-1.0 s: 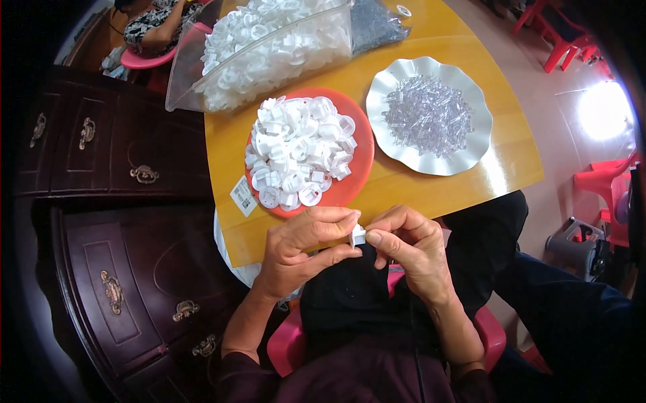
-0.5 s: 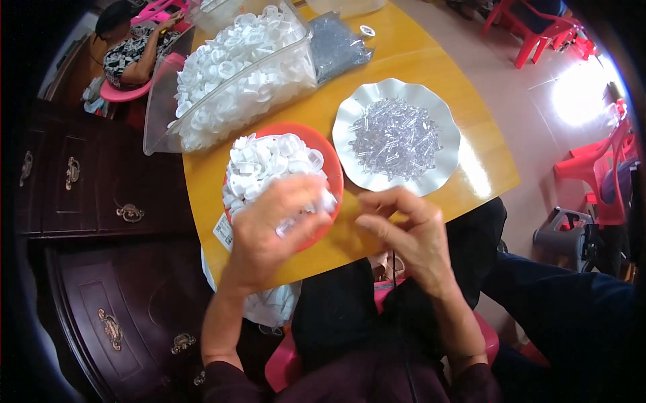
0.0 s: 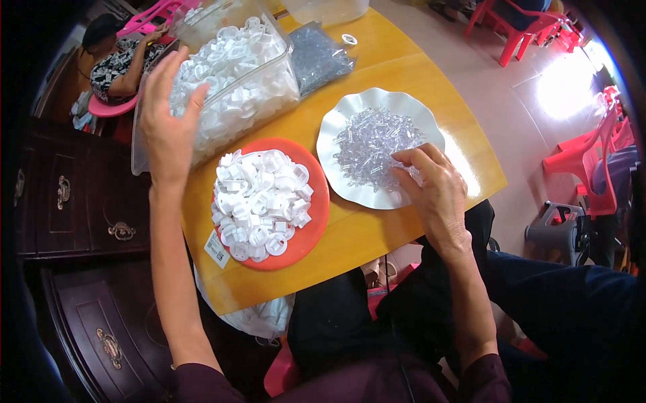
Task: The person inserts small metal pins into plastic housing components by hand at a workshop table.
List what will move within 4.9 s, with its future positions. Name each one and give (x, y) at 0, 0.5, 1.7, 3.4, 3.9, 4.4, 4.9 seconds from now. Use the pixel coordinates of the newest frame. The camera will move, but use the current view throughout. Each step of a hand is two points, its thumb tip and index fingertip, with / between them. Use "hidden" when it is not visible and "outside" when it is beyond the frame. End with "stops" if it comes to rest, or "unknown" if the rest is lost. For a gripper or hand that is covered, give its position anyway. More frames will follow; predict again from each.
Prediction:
small metal pin: hidden hidden (336, 238) (302, 283) (318, 273) (315, 278) (318, 270)
left hand: (202, 85)/(188, 52) (305, 202)/(313, 179) (318, 260)/(330, 249) (280, 272)/(279, 263) (293, 273)/(301, 249) (287, 269)/(300, 248) (286, 268)/(297, 236)
right hand: (399, 171)/(403, 158) (402, 166)/(402, 159) (345, 239)/(338, 236) (316, 288)/(319, 278) (324, 280)/(323, 272) (322, 285)/(321, 278) (323, 276)/(322, 269)

